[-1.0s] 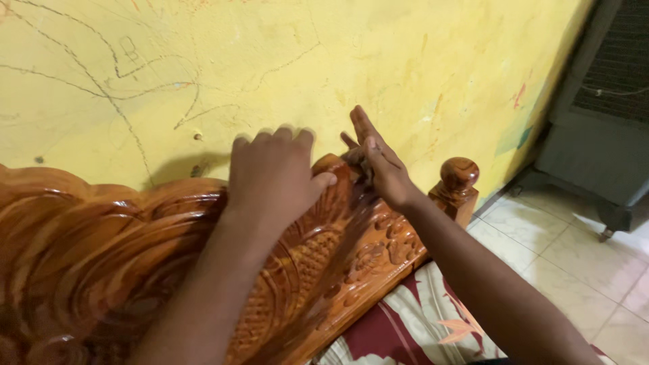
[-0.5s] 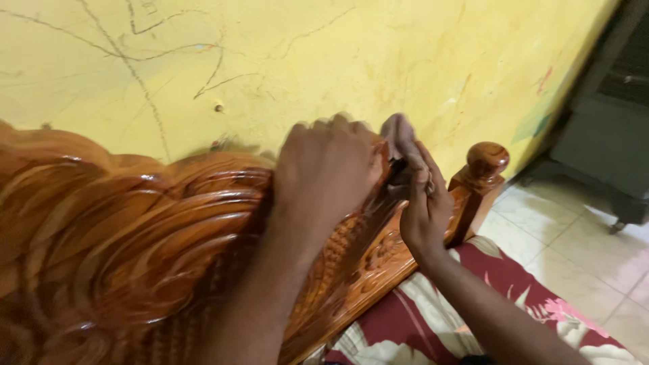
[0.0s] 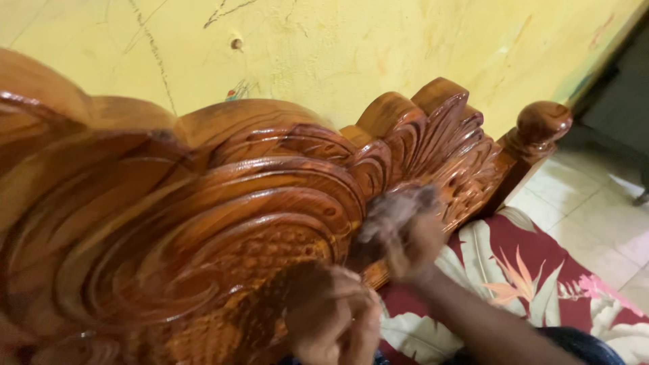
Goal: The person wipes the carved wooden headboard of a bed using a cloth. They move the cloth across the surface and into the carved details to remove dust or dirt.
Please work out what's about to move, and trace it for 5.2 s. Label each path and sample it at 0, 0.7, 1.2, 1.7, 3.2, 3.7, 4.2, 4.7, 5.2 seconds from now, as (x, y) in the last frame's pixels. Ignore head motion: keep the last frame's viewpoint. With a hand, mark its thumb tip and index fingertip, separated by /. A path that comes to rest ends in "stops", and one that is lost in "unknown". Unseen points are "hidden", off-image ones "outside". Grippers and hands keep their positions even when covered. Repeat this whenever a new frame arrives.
grayish-purple cloth: (393, 216) (354, 296) (357, 302) (350, 312) (414, 258) (403, 247) (445, 214) (458, 195) (408, 247)
left hand: (363, 303)/(363, 308) (374, 336)/(365, 328) (388, 308)/(372, 296) outside/(369, 319) (426, 305)/(414, 276) (431, 311)/(413, 304) (434, 317)/(429, 318) (451, 294)/(444, 289) (450, 268)/(442, 256)
right hand: (400, 218)/(404, 226) (352, 295)/(350, 292) (357, 299)/(357, 292) (324, 323)/(329, 316) (410, 261)/(415, 248) (403, 252)/(400, 245) (414, 242)/(415, 231) (407, 245)/(405, 232) (418, 240)/(416, 229)

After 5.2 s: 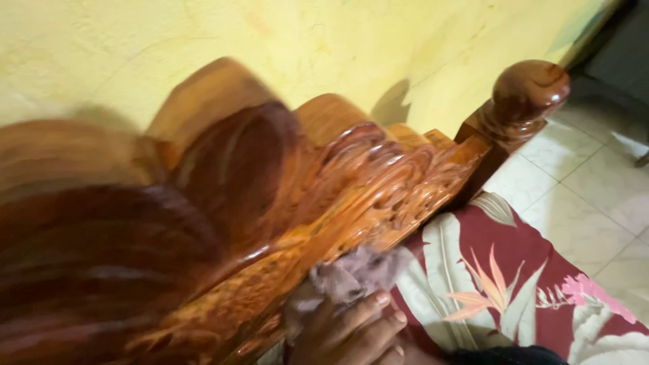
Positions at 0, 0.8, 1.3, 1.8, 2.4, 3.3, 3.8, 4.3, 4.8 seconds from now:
grayish-purple cloth: (355, 276) (383, 252) (430, 206) (466, 186) (507, 160) (524, 161) (425, 230) (403, 231) (349, 296)
left hand: (399, 342)/(390, 323) (403, 362)/(386, 341) (405, 364)/(385, 340) (391, 356)/(384, 340) (387, 353)/(384, 342) (398, 356)/(382, 332) (398, 356)/(377, 334) outside outside
right hand: (369, 267)/(369, 249) (372, 262)/(364, 246) (376, 249)/(386, 225) (395, 228)/(413, 206) (465, 194)/(461, 169) (510, 162)/(480, 169) (471, 185)/(454, 188) (458, 197)/(456, 191) (386, 262)/(386, 242)

